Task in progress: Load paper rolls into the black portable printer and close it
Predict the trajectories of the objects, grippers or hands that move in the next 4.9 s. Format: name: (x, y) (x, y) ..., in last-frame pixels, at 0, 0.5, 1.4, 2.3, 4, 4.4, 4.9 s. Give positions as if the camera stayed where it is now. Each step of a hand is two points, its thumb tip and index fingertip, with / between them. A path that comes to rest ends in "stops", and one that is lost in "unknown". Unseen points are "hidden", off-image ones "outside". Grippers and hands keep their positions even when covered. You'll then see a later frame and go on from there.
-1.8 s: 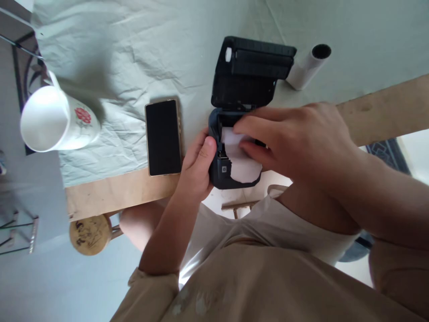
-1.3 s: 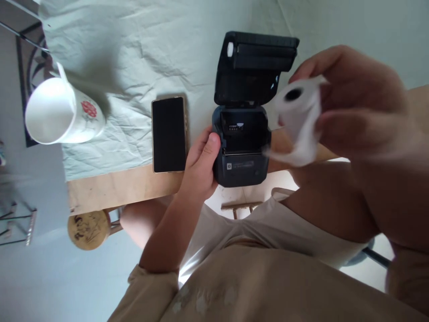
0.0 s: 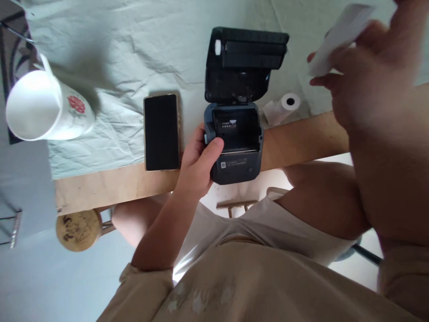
black portable printer: (235, 141) (232, 143) (233, 144) (236, 142) (225, 142) (227, 141) (230, 141)
thin white paper roll with wide core: (339, 39) (248, 122) (236, 144) (242, 167) (372, 62) (331, 81) (332, 80)
left hand: (221, 133)/(222, 125) (218, 135)/(223, 122) (234, 159)/(220, 126) (197, 126)/(217, 124) (195, 122)/(213, 126) (196, 124)/(211, 127) (198, 126)/(214, 127)
right hand: (335, 58)/outside (247, 126)/(241, 107) (324, 84)/(343, 13) (243, 147)/(237, 102) (391, 46)/(328, 43) (318, 96)/(335, 49) (266, 121)/(263, 80)

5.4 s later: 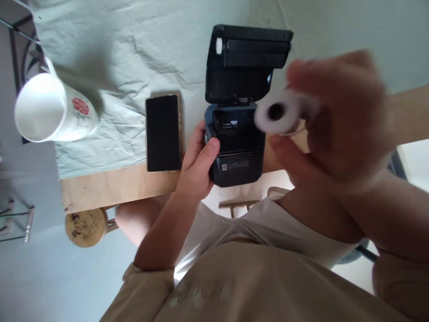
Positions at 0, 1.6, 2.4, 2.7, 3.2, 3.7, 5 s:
white paper roll with narrow core: (282, 113) (245, 168) (236, 175) (236, 168) (238, 143) (287, 103) (283, 108)
thin white paper roll with wide core: (340, 79) (340, 79) (340, 79) (340, 79) (340, 79) hidden (378, 49)
left hand: (214, 133)/(222, 122) (236, 167)/(222, 121) (197, 129)/(216, 130) (191, 125)/(213, 122) (219, 142)/(230, 127) (207, 133)/(218, 125) (210, 132)/(220, 126)
right hand: (275, 144)/(270, 82) (278, 101)/(255, 92) (250, 166)/(242, 104) (248, 160)/(253, 104) (247, 127)/(246, 131) (286, 109)/(279, 75) (363, 69)/outside

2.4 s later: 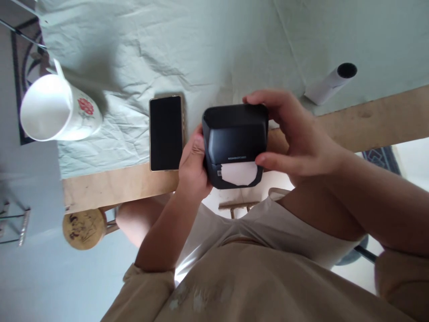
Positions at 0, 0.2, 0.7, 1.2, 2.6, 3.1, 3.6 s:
white paper roll with narrow core: (239, 172) (239, 165) (240, 141) (288, 101) (283, 107) stops
thin white paper roll with wide core: (332, 84) (332, 84) (332, 84) hidden (372, 53) (250, 120) (239, 143)
left hand: (201, 127)/(218, 129) (196, 123)/(216, 122) (223, 140)/(233, 126) (211, 131)/(221, 124) (214, 130)/(223, 125) (220, 132)/(226, 121) (237, 156)/(220, 119)
right hand: (252, 163)/(245, 103) (251, 157)/(256, 104) (249, 125)/(248, 130) (287, 107)/(280, 76) (358, 72)/(401, 1) (263, 125)/(248, 107) (256, 164)/(257, 149)

